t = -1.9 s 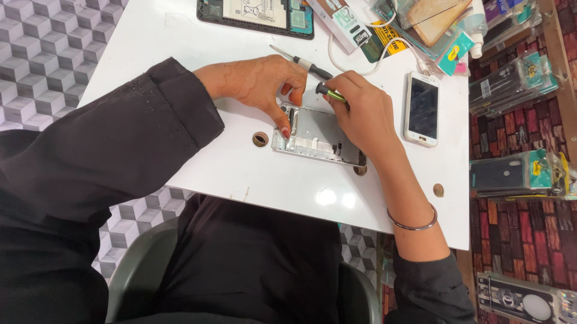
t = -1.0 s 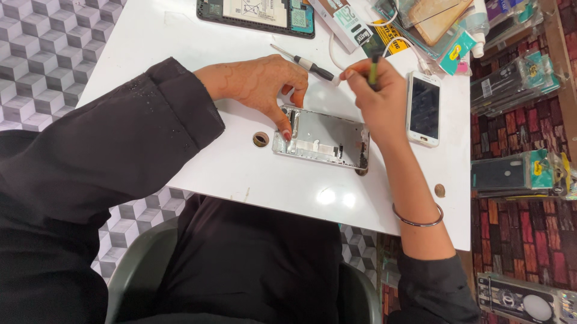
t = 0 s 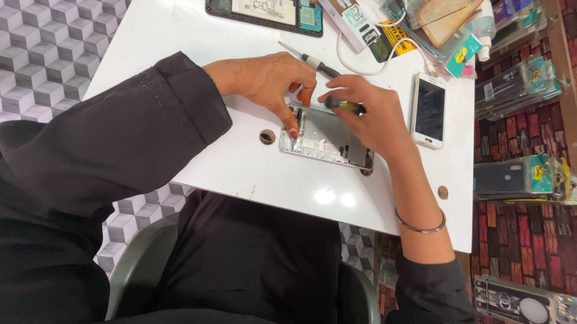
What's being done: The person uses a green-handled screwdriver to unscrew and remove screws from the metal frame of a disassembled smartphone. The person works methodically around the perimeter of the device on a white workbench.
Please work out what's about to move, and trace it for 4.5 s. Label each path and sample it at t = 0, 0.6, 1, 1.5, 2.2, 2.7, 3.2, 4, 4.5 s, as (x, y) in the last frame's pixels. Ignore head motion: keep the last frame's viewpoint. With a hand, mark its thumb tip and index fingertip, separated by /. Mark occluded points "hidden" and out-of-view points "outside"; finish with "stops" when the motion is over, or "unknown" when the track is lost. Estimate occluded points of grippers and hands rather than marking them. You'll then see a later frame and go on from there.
green and black screwdriver: (347, 106) (327, 118) (332, 114) (398, 101) (400, 90) (391, 78) (381, 65) (354, 81) (351, 82)
left hand: (290, 136)/(296, 105) (293, 139)/(291, 104) (293, 138)/(292, 102) (314, 122)/(294, 102) (314, 116)/(307, 112) (309, 114)/(306, 110) (309, 115)/(303, 113) (302, 124)/(301, 110) (302, 125)/(301, 111)
right hand: (336, 110)/(333, 85) (325, 116)/(319, 87) (333, 113)/(325, 80) (410, 87)/(383, 77) (370, 75)/(394, 70) (361, 73)/(359, 72) (362, 75)/(406, 54) (337, 97)/(381, 55) (336, 97)/(376, 57)

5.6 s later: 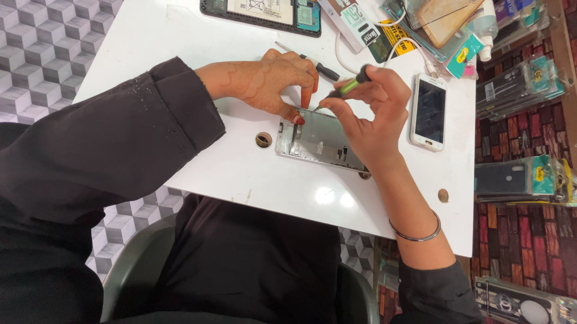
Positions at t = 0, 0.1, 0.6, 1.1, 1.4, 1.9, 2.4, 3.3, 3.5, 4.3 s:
right hand: (325, 97)/(372, 66) (324, 101)/(371, 73) (337, 106)/(366, 90) (335, 106)/(360, 89) (322, 113)/(365, 91) (336, 104)/(364, 91) (339, 102)/(371, 90) (334, 102)/(360, 80) (333, 97)/(366, 77) (336, 100)/(370, 84)

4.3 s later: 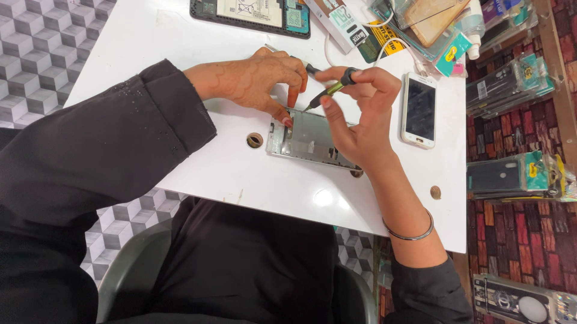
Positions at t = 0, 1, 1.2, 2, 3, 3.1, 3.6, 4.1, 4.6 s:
green and black screwdriver: (329, 91) (339, 86) (372, 82) (341, 84) (376, 83) (377, 84) (368, 75) (368, 77) (378, 86)
disassembled smartphone metal frame: (315, 140) (314, 142) (315, 141) (313, 130) (314, 108) stops
black and white screwdriver: (302, 66) (302, 66) (302, 66) (302, 66) (302, 66) (314, 71) (312, 49) stops
left hand: (288, 130)/(282, 109) (286, 129)/(289, 112) (286, 130)/(300, 115) (298, 158)/(324, 117) (289, 134)/(313, 85) (281, 137)/(307, 78) (302, 127)/(318, 69) (284, 136)/(307, 69) (280, 130)/(293, 67)
right hand: (325, 100)/(357, 83) (325, 93)/(366, 69) (367, 82)/(408, 69) (343, 85)/(339, 70) (362, 82)/(403, 69) (360, 84)/(401, 71) (352, 88)/(399, 52) (349, 96)/(396, 55) (364, 99)/(399, 58)

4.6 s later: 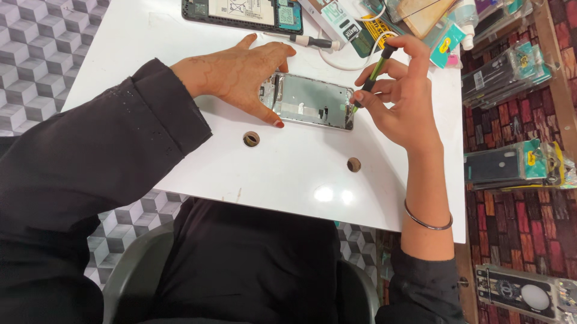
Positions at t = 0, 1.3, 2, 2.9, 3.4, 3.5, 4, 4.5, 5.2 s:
green and black screwdriver: (372, 78) (366, 83) (373, 92) (374, 92) (374, 93) (374, 96) (371, 91) (367, 85) (366, 88)
left hand: (275, 127)/(286, 62) (275, 130)/(290, 50) (275, 129)/(288, 52) (277, 129)/(282, 71) (274, 129)/(281, 69) (274, 129)/(279, 71) (274, 129)/(281, 71) (277, 129)/(285, 66) (272, 131)/(291, 51)
right hand: (359, 92)/(393, 48) (351, 99)/(386, 55) (366, 94)/(397, 73) (369, 92)/(400, 74) (373, 95)/(400, 73) (377, 96)/(399, 79) (368, 95)/(396, 63) (354, 110)/(390, 58) (356, 108)/(388, 62)

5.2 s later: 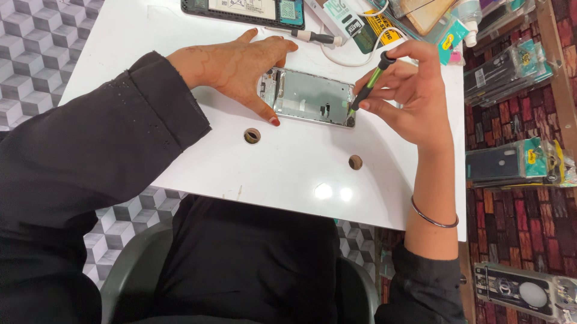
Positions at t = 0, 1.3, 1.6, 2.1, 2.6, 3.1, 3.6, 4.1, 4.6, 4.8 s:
green and black screwdriver: (370, 85) (367, 84) (373, 86) (368, 81) (367, 85) (366, 86) (383, 72) (377, 94) (386, 103) (386, 103)
left hand: (273, 128)/(293, 47) (273, 126)/(289, 71) (273, 125)/(290, 70) (273, 125)/(290, 70) (273, 125)/(294, 67) stops
right hand: (359, 105)/(392, 59) (357, 109)/(389, 62) (369, 99)/(399, 60) (356, 101)/(387, 53) (361, 99)/(384, 53) (360, 95)/(386, 62) (380, 76)/(418, 29) (358, 115)/(400, 74) (363, 119)/(416, 82) (361, 120)/(416, 81)

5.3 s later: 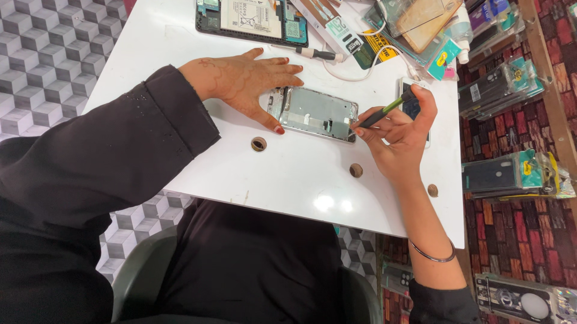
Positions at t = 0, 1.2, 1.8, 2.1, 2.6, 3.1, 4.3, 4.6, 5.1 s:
right hand: (360, 128)/(408, 93) (365, 132)/(405, 104) (376, 123)/(411, 100) (362, 129)/(405, 98) (366, 127)/(411, 92) (367, 127)/(411, 103) (361, 134)/(404, 104) (364, 132)/(405, 97) (375, 123)/(419, 109)

